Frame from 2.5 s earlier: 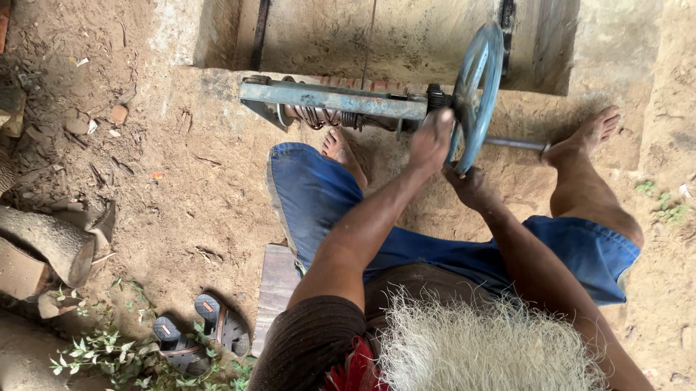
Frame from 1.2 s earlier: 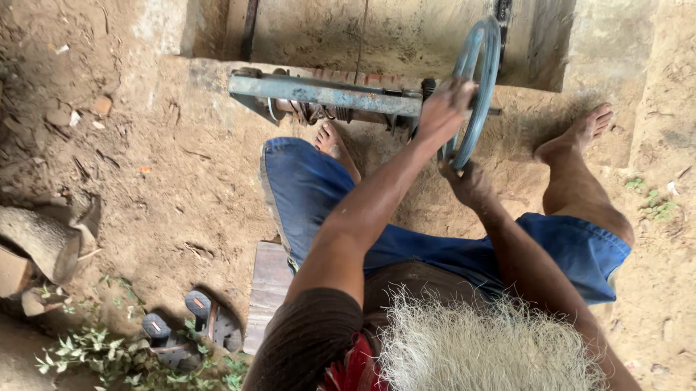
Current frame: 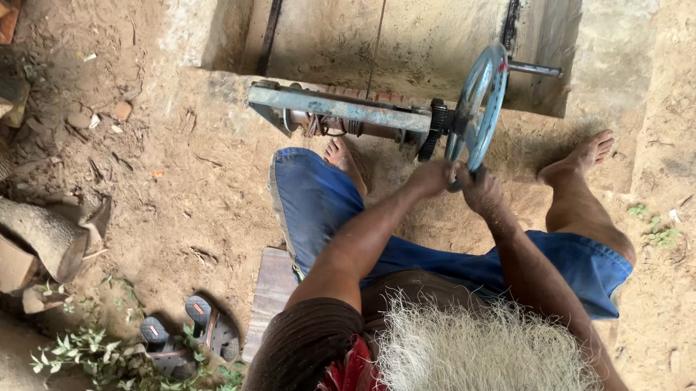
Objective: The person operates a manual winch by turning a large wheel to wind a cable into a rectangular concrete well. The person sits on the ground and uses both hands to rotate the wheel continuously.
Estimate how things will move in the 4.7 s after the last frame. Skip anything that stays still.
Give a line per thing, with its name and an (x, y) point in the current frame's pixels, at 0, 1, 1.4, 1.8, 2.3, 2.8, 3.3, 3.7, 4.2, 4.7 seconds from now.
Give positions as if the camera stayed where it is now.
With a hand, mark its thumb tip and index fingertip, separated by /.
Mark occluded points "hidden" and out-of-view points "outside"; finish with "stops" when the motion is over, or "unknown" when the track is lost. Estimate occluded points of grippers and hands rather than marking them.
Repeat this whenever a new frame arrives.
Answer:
left hand: (452, 163)/(450, 170) (474, 170)/(468, 168) (448, 169)/(450, 159) (475, 118)/(474, 116) (466, 164)/(462, 163) (455, 122)/(453, 120) (510, 95)/(488, 94) (489, 158)/(479, 148) (451, 185)/(449, 178) (506, 93)/(491, 109)
right hand: (460, 170)/(459, 173) (509, 107)/(510, 106) (461, 172)/(462, 155) (452, 199)/(455, 171) (504, 85)/(500, 85) (479, 133)/(489, 126) (480, 159)/(471, 163) (517, 94)/(500, 107) (467, 136)/(466, 139) (449, 179)/(453, 173)

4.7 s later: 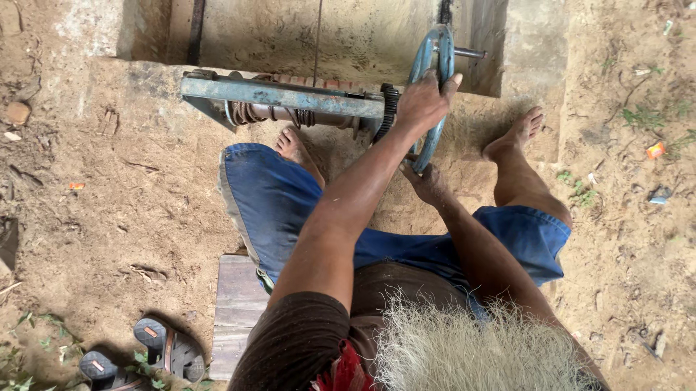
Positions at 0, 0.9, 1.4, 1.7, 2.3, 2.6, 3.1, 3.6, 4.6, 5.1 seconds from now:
left hand: (452, 79)/(438, 95) (444, 120)/(425, 110) (431, 151)/(425, 130) (412, 144)/(413, 134) (456, 115)/(440, 107) (440, 135)/(430, 121) (430, 169)/(427, 153) (414, 120)/(416, 110) (439, 137)/(432, 126) (428, 161)/(424, 155)
right hand: (403, 166)/(405, 159) (446, 73)/(449, 81) (429, 102)/(424, 111) (424, 136)/(421, 140) (427, 190)/(432, 194) (464, 118)/(468, 120) (435, 96)/(434, 107) (406, 158)/(409, 168) (443, 104)/(451, 102) (432, 66)/(430, 78)

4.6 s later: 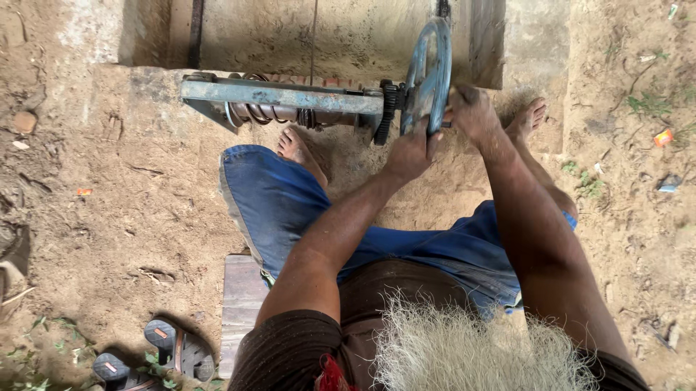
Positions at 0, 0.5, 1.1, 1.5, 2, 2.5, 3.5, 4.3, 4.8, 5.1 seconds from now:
left hand: (439, 131)/(432, 121) (429, 157)/(425, 150) (424, 86)/(420, 78) (453, 92)/(435, 90) (438, 146)/(421, 129) (405, 139)/(407, 142) (433, 146)/(426, 136) (411, 104)/(410, 96) (445, 105)/(428, 99) (439, 125)/(425, 112)
right hand: (442, 98)/(451, 95) (428, 60)/(428, 73) (406, 153)/(416, 139) (409, 179)/(415, 172) (456, 79)/(453, 85) (420, 130)/(423, 143) (460, 99)/(459, 108) (407, 154)/(419, 144) (403, 181)/(411, 176) (443, 121)/(441, 124)

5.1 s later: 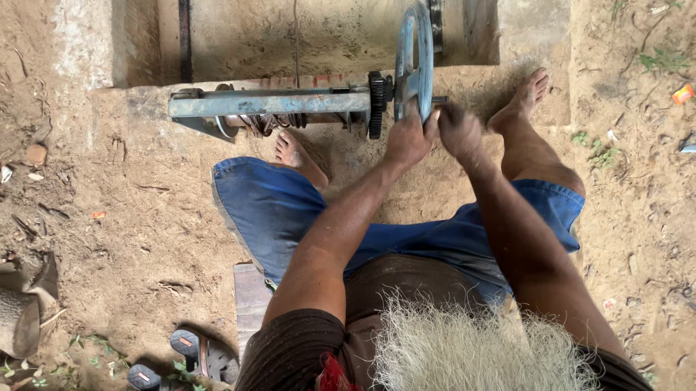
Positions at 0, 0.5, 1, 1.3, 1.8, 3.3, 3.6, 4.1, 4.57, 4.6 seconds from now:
left hand: (435, 115)/(419, 102) (430, 151)/(418, 133) (397, 117)/(394, 111) (432, 95)/(415, 101) (429, 133)/(420, 131) (438, 87)/(425, 90) (431, 121)/(419, 109) (422, 153)/(413, 147) (407, 77)/(390, 57) (409, 68)/(390, 47)
right hand: (440, 108)/(438, 111) (412, 96)/(416, 106) (414, 159)/(421, 114) (412, 160)/(414, 139) (421, 54)/(434, 46) (425, 168)/(420, 146) (450, 108)/(463, 93) (434, 124)/(443, 113) (415, 149)/(418, 151) (413, 150)/(415, 152)

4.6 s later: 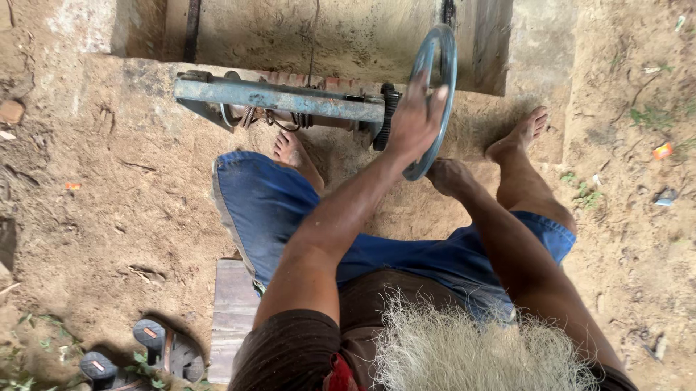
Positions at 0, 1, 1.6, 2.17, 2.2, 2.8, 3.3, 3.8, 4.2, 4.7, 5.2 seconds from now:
blue metal winch wheel with crank handle: (431, 102) (429, 126) (424, 126) (426, 127) (425, 127) (431, 125) (432, 127) (428, 119) (431, 124) (433, 132) (436, 132)
left hand: (442, 92)/(423, 67) (465, 86)/(439, 63) (428, 193)/(425, 170) (411, 183)/(407, 173) (413, 179)/(407, 169) (436, 139)/(430, 123) (439, 121)/(435, 111) (427, 101)/(417, 94) (424, 109)/(418, 98) (423, 112)/(414, 109) (430, 107)/(420, 104)
right hand: (423, 169)/(423, 171) (426, 130)/(426, 127) (446, 74)/(454, 69) (451, 89)/(471, 71) (451, 91)/(472, 73) (450, 162)/(461, 154) (441, 198)/(436, 196) (408, 160)/(406, 152) (417, 131)/(421, 133) (441, 96)/(447, 88) (465, 87)/(476, 83)

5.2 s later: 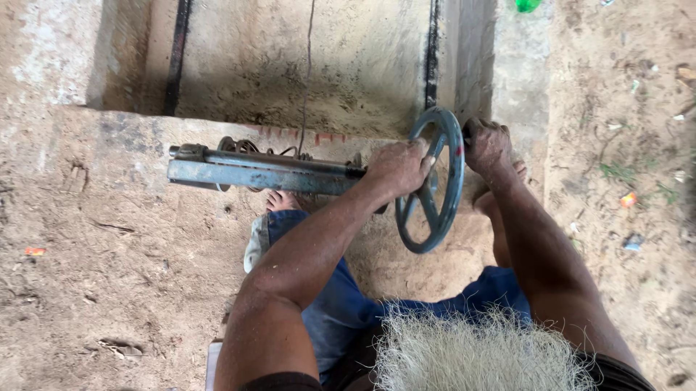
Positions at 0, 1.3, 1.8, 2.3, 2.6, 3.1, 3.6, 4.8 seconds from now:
blue metal winch wheel with crank handle: (430, 180) (432, 170) (426, 166) (427, 178) (430, 177) (434, 169) (429, 173) (428, 177)
left hand: (431, 162)/(418, 155) (437, 163)/(425, 150) (430, 160)/(417, 156) (424, 164)/(410, 159) (441, 165)/(429, 157) (430, 159)/(419, 151) (452, 154)/(429, 148) (450, 161)/(435, 133)
right hand: (456, 136)/(466, 132) (432, 235)/(432, 231) (405, 181)/(407, 179) (434, 129)/(440, 127) (470, 188)/(480, 184) (453, 186)/(457, 179) (477, 154)/(450, 163) (420, 210)/(416, 211)

